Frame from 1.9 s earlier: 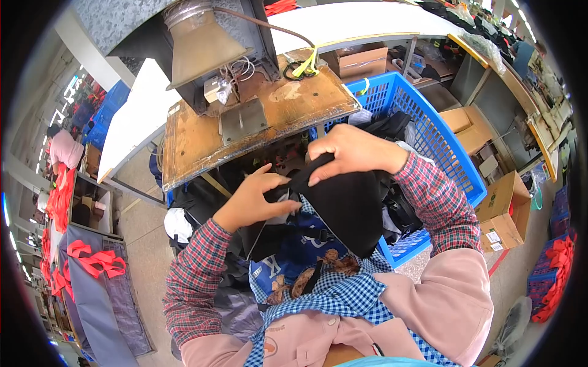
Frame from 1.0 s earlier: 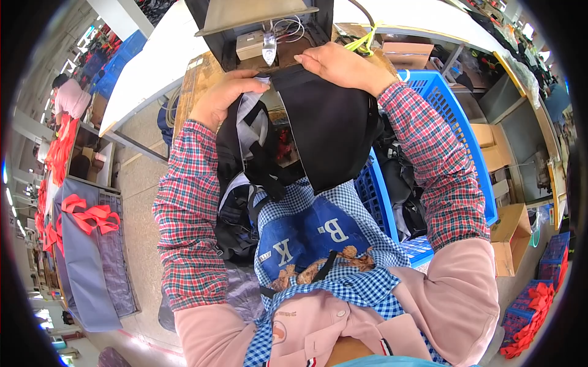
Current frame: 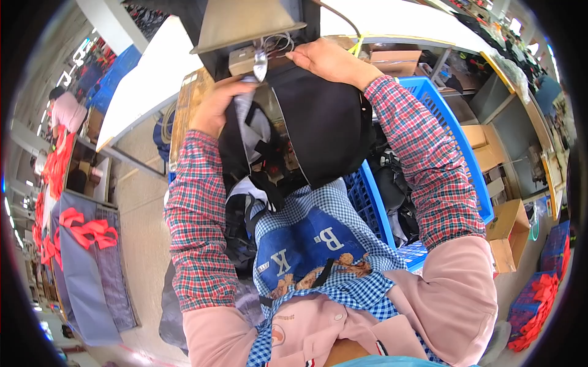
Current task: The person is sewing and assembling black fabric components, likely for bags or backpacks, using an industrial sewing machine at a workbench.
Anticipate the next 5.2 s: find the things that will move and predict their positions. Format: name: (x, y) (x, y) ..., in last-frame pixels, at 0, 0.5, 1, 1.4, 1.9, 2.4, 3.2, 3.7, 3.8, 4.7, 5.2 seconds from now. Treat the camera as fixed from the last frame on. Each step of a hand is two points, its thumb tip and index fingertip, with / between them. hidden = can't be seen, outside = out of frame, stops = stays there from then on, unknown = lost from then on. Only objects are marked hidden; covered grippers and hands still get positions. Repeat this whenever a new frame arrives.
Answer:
black fabric panel with grey lining: (322, 124) (435, 171) (435, 171) (435, 171) hidden hidden hidden hidden hidden hidden hidden
black fabric panel with grey lining: (243, 133) (211, 171) (222, 196) (241, 206) (377, 196) (517, 177) (375, 214) (351, 173) (343, 164) (326, 120) (362, 92)
black fabric panel with grey lining: hidden hidden hidden hidden hidden (398, 291) (295, 239) (251, 197) (246, 193) (236, 146) (213, 145)
left hand: (242, 84)/(246, 78) (190, 127)/(189, 115) (214, 161)/(214, 148) (241, 186)/(234, 178) (357, 256)/(352, 164) (454, 248)/(440, 242) (327, 224)/(335, 209) (273, 168)/(275, 148) (264, 154)/(266, 140) (251, 96)/(258, 94) (201, 88)/(209, 86)
right hand: (301, 53)/(304, 52) (258, 279)/(253, 259) (245, 345)/(248, 337) (256, 316)/(257, 303) (418, 185)/(428, 161) (550, 164)/(548, 144) (380, 183)/(380, 174) (341, 127)/(356, 126) (333, 117)/(346, 116) (311, 67)/(323, 69) (378, 42)/(386, 45)

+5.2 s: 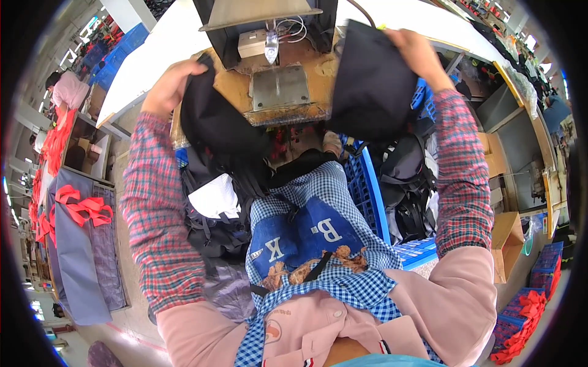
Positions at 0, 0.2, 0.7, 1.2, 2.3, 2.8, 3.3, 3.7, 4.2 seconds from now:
black fabric panel with grey lining: (372, 84) (424, 121) hidden hidden hidden hidden hidden hidden hidden
black fabric panel with grey lining: (216, 124) (234, 136) (460, 92) (462, 151) (354, 185) (327, 132) (328, 121) (327, 112) (454, 138)
black fabric panel with grey lining: hidden hidden (297, 249) (360, 242) (262, 189) (242, 144) (241, 126) (241, 123) (269, 121)
left hand: (208, 65)/(217, 64) (227, 80)/(233, 75) (368, 213)/(364, 188) (433, 202)/(419, 202) (282, 148)/(289, 137) (256, 96)/(264, 93) (255, 80)/(265, 75) (252, 74)/(261, 68) (255, 73)/(255, 59)
right hand: (394, 36)/(401, 40) (403, 60)/(410, 48) (465, 118)/(456, 94) (483, 133)/(474, 124) (350, 118)/(360, 124) (319, 71)/(334, 81) (317, 54)/(333, 64) (314, 47)/(325, 54) (352, 99)/(359, 68)

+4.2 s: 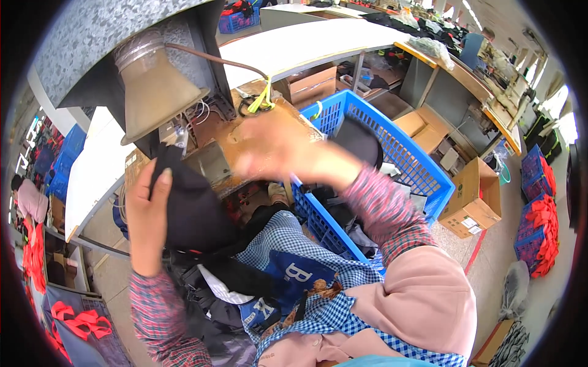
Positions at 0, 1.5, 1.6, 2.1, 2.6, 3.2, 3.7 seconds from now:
black fabric panel with grey lining: (195, 209) (426, 157) (425, 164) (395, 237) (285, 227) (257, 183) (251, 173)
black fabric panel with grey lining: hidden (326, 304) (322, 309) (288, 292) (225, 270) (192, 221) (188, 208)
left hand: (167, 174)/(165, 160) (373, 267)/(379, 249) (371, 280)/(376, 264) (321, 234)/(309, 228) (238, 222)/(231, 215) (193, 172)/(193, 167) (187, 161)/(184, 153)
right hand: (252, 162)/(250, 130) (452, 149)/(442, 143) (456, 155)/(449, 157) (347, 243)/(315, 224) (261, 204)/(267, 193) (216, 147)/(224, 143) (207, 136)/(216, 131)

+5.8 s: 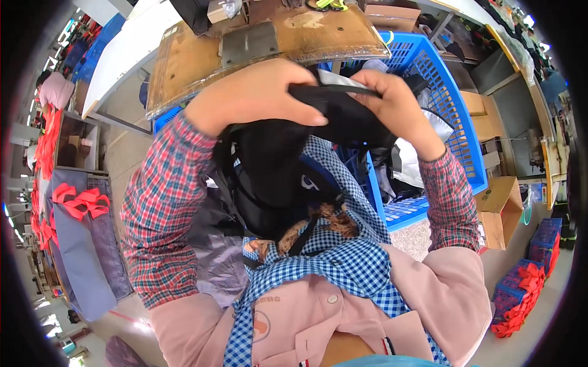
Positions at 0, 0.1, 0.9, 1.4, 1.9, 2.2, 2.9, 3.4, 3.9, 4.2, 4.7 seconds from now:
black fabric panel with grey lining: (354, 115) (332, 109) (296, 66) (297, 65) (389, 27) hidden hidden hidden hidden hidden hidden
black fabric panel with grey lining: (268, 156) (240, 148) (206, 98) (204, 94) (168, 105) (237, 105) (515, 85) (452, 163) (390, 183) (479, 138) (359, 173)
black fabric panel with grey lining: hidden hidden hidden hidden hidden hidden (406, 169) (307, 179) (283, 167) (324, 185) (280, 188)
left hand: (322, 121)/(310, 103) (282, 103)/(273, 90) (226, 37)/(228, 27) (225, 28)/(231, 25) (158, 42)/(166, 41) (220, 22)/(230, 12) (450, 133)/(450, 91) (369, 143)/(355, 133) (310, 122)/(309, 106) (381, 153)/(377, 137) (315, 148)/(317, 133)
right hand: (350, 96)/(349, 90) (332, 76)/(341, 76) (274, 12)/(280, 12) (275, 6)/(282, 4) outside (237, 84)/(235, 59) (522, 75)/(513, 50) (495, 99)/(466, 99) (371, 166)/(338, 172) (470, 114)/(444, 74) (328, 159)/(328, 134)

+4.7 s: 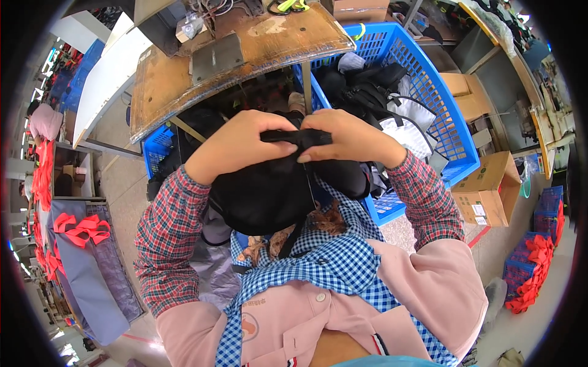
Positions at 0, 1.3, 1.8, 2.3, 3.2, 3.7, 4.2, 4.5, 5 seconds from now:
black fabric panel with grey lining: (340, 170) (271, 88) (274, 86) (372, 42) hidden hidden hidden hidden hidden
black fabric panel with grey lining: (262, 193) (197, 112) (199, 109) (235, 102) (386, 168) (322, 159) (335, 120) (306, 136) (274, 85)
black fabric panel with grey lining: hidden hidden hidden hidden (245, 200) (246, 185) (259, 193) (229, 182) (190, 124)
left hand: (291, 150)/(292, 135) (189, 51)/(197, 46) (183, 49)/(190, 46) (195, 45)/(207, 39) (308, 133)/(291, 127) (272, 123)/(261, 121) (298, 141)/(282, 137) (254, 134)/(243, 130) (200, 69)/(195, 58)
right hand: (307, 160)/(304, 135) (227, 42)/(221, 39) (235, 29)/(229, 24) (262, 75)/(266, 34) (357, 102)/(308, 116) (312, 108)/(314, 108) (298, 134)/(292, 109) (298, 107)/(308, 101) (247, 37)/(264, 34)

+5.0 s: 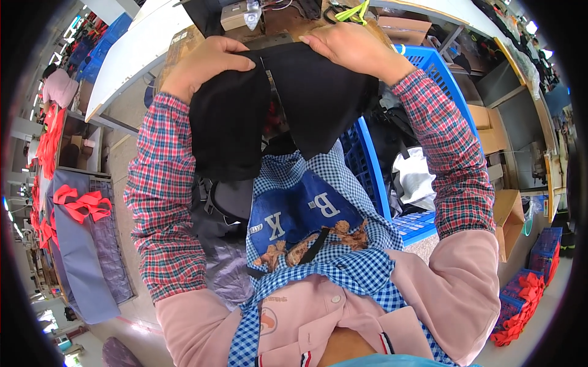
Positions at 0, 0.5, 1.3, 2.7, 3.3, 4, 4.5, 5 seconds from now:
black fabric panel with grey lining: (322, 96) (321, 87) (396, 45) hidden hidden hidden hidden hidden
black fabric panel with grey lining: (230, 119) (227, 104) (175, 106) (338, 182) (323, 199) (391, 166) (365, 177) (350, 196)
black fabric panel with grey lining: hidden hidden hidden hidden hidden (293, 223) (276, 214) (263, 212)
left hand: (251, 65)/(244, 52) (243, 43)/(243, 34) (147, 57)/(152, 46) (317, 214)/(308, 204) (306, 218)/(293, 215) (341, 190)/(330, 165) (325, 178)/(317, 169) (302, 170)/(301, 157)
right hand: (305, 44)/(318, 44) (301, 18)/(302, 18) outside (416, 195)/(405, 189) (335, 211)/(313, 171) (394, 152)/(400, 137) (413, 130)/(411, 118) (319, 173)/(303, 156)

